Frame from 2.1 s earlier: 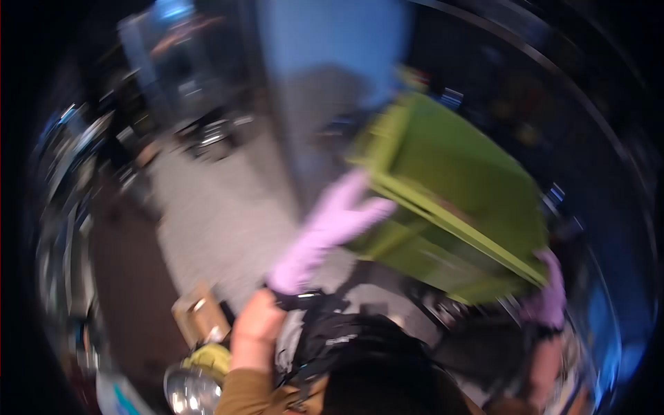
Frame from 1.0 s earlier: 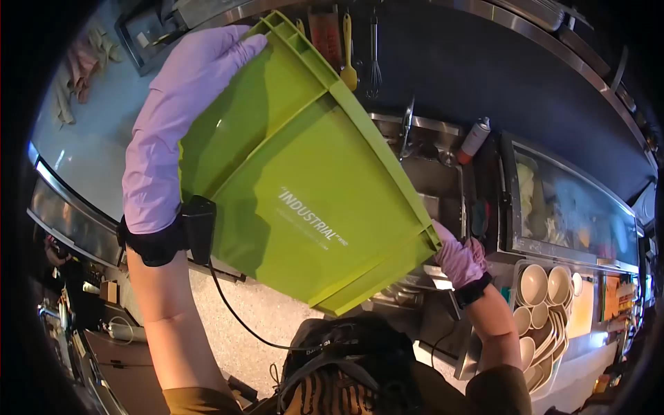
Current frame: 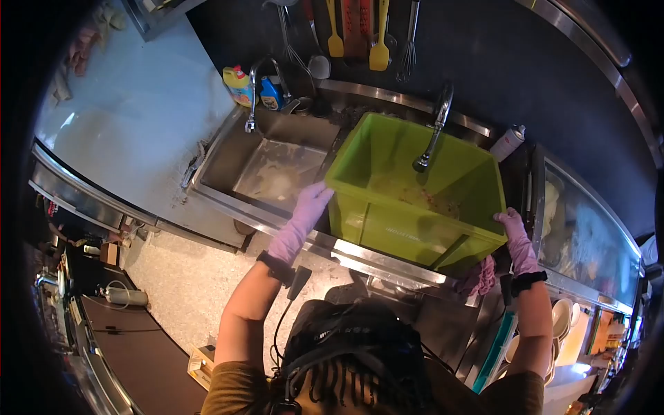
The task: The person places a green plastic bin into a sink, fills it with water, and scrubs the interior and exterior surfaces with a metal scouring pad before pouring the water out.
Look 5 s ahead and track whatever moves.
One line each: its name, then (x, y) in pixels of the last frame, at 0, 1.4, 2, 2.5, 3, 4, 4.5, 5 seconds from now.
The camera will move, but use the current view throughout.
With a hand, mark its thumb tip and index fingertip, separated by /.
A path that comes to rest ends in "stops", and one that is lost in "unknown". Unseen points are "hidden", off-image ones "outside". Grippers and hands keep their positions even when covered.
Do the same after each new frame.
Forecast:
green plastic bin: (417, 192) (405, 193) (404, 202) (402, 195) stops
chrome gooseneck faucet: (442, 112) (442, 112) (442, 112) (444, 114) (445, 108) (452, 115) (471, 117) (462, 113)
left hand: (331, 190)/(334, 183) (329, 202)/(326, 206) (329, 219)/(322, 218) (296, 233)/(295, 228) (281, 306)/(281, 305) (294, 334)/(297, 336) (294, 326)/(296, 328) (296, 336)/(299, 337)
right hand: (496, 216)/(497, 209) (469, 241)/(476, 232) (470, 255)/(478, 253) (412, 176)/(410, 174) (420, 160)/(418, 150) (443, 155)/(439, 145) (470, 165)/(465, 158) (447, 160)/(442, 151)

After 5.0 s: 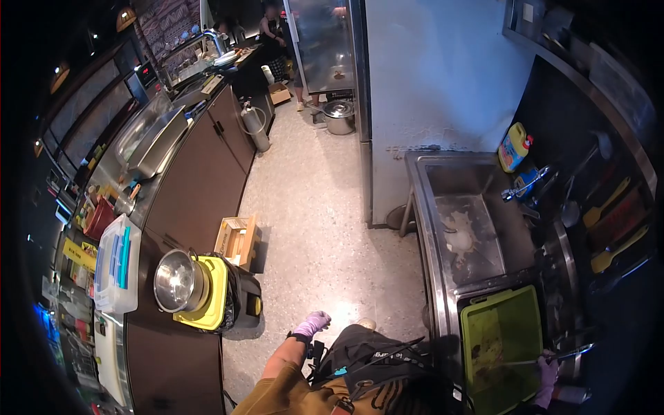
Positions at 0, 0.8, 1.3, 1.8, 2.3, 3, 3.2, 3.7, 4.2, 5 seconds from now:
chrome gooseneck faucet: (579, 350) (585, 348) (583, 339) (585, 331) (584, 316) (584, 338) (584, 339) (584, 338) (585, 338) (584, 347)
left hand: (331, 318)/(330, 320) (347, 313)/(346, 313) (341, 314)/(341, 315) (346, 319)/(345, 318) (349, 317)/(350, 317) stops
right hand: (541, 360)/(545, 352) (539, 371)/(545, 364) (543, 349)/(550, 344) (541, 335)/(548, 328) (544, 321)/(552, 316) (543, 352)/(550, 345) (539, 359)/(542, 352) (540, 351)/(545, 345) (540, 351)/(545, 344) (542, 364)/(549, 356)

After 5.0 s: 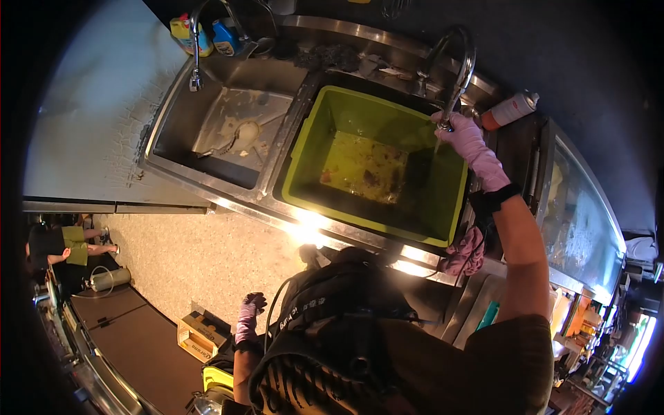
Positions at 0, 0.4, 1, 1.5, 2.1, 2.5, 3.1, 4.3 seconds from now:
green plastic bin: (376, 164) (376, 164) (376, 164) (376, 164) (376, 164) (376, 164) (384, 160) (334, 110)
left hand: (259, 295)/(261, 293) (258, 296)/(259, 294) (255, 296)/(257, 294) (255, 292)/(256, 289) (241, 237)/(244, 232) (278, 188)/(280, 179) (299, 170)/(293, 159) (158, 77)/(154, 62)
right hand: (437, 134)/(434, 119) (418, 131)/(417, 117) (410, 143)/(410, 128) (413, 131)/(411, 131) (424, 137)/(423, 138) (431, 138)/(426, 127) (455, 184)/(469, 172) (480, 157)/(467, 148)

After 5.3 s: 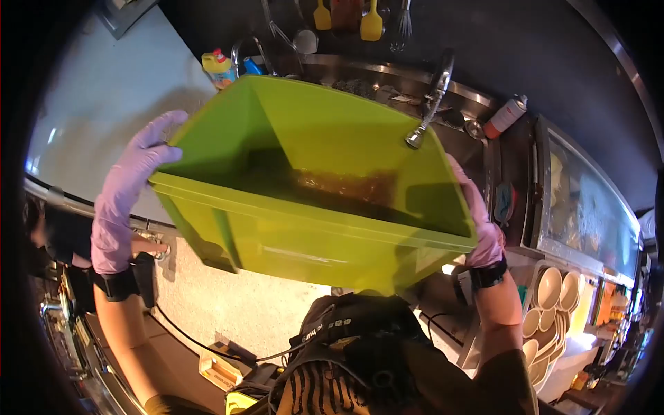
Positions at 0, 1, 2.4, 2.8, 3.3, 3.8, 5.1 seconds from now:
green plastic bin: (316, 187) (290, 159) (285, 179) (288, 214) (301, 215) (303, 231) (289, 221)
left hand: (175, 152)/(184, 121) (170, 226)/(158, 200) (194, 162)/(192, 145) (185, 198)/(183, 181) (183, 227)/(179, 210) (244, 204)/(246, 199) (267, 197)/(271, 187)
right hand: (453, 164)/(431, 158) (414, 83)/(413, 63) (410, 207)/(432, 180) (409, 222)/(427, 193) (386, 323)/(396, 280) (375, 329)/(376, 309) (373, 330)/(371, 308)

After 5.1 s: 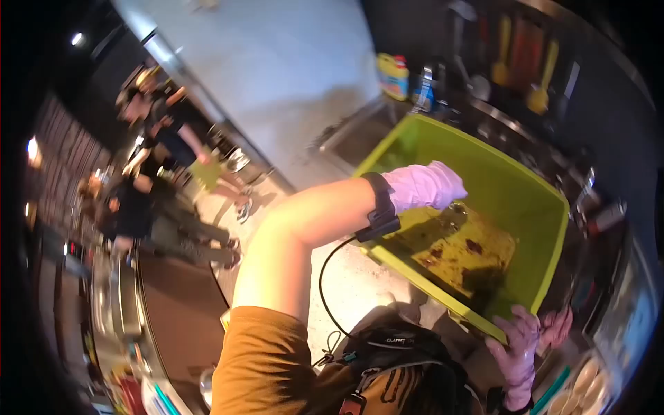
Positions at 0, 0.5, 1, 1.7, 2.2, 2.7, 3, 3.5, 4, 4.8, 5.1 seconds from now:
green plastic bin: (467, 228) (456, 228) (470, 221) (517, 199) (505, 179) (490, 159) (494, 151) (476, 137) (460, 134) (514, 199) (535, 245)
left hand: (439, 203)/(444, 197) (348, 211)/(341, 179) (354, 206)/(356, 191) (401, 172)/(405, 157) (431, 229)/(445, 205) (424, 187)/(422, 175) (413, 173)/(422, 159) (389, 173)/(399, 155) (398, 178)/(409, 161) (497, 270)/(506, 261) (511, 300)/(514, 298)
right hand: (487, 341)/(498, 320) (552, 260)/(543, 247) (569, 241)/(564, 229) (593, 165)/(602, 151) (518, 90)/(540, 80) (448, 56)/(466, 46) (432, 57)/(443, 47) (388, 60)/(391, 51) (347, 62)/(353, 59) (578, 202)/(585, 149) (606, 251)/(610, 236)

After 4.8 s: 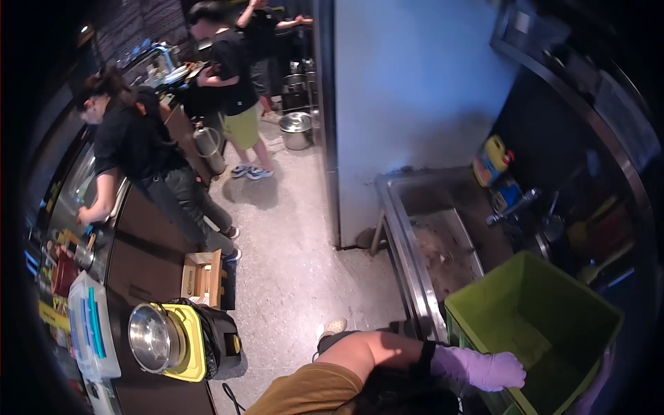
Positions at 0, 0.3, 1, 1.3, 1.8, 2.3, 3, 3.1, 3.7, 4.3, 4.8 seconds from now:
green plastic bin: (531, 334) (517, 373) (504, 372) (510, 369) (497, 370) (502, 364) stops
curved metal tongs: hidden hidden (436, 232) (436, 232) (436, 232) (436, 232) (423, 229) (424, 230) (433, 227) (444, 187) (438, 168)
left hand: (500, 388)/(510, 385) (489, 411)/(491, 410) (501, 402)/(505, 401) (505, 409)/(510, 407) outside (481, 333)/(483, 328) (409, 223)/(409, 223) (411, 226)/(409, 227) (424, 226)/(422, 226) (441, 177)/(442, 179) (437, 166)/(439, 163)
right hand: (584, 374)/(609, 343) (570, 405)/(577, 396) (554, 397)/(566, 391) outside/(562, 403) outside/(528, 414) (508, 397)/(519, 386) (510, 324)/(516, 314) (507, 320)/(513, 310) (502, 307)/(507, 295) (499, 299)/(503, 286) (500, 292)/(503, 282)

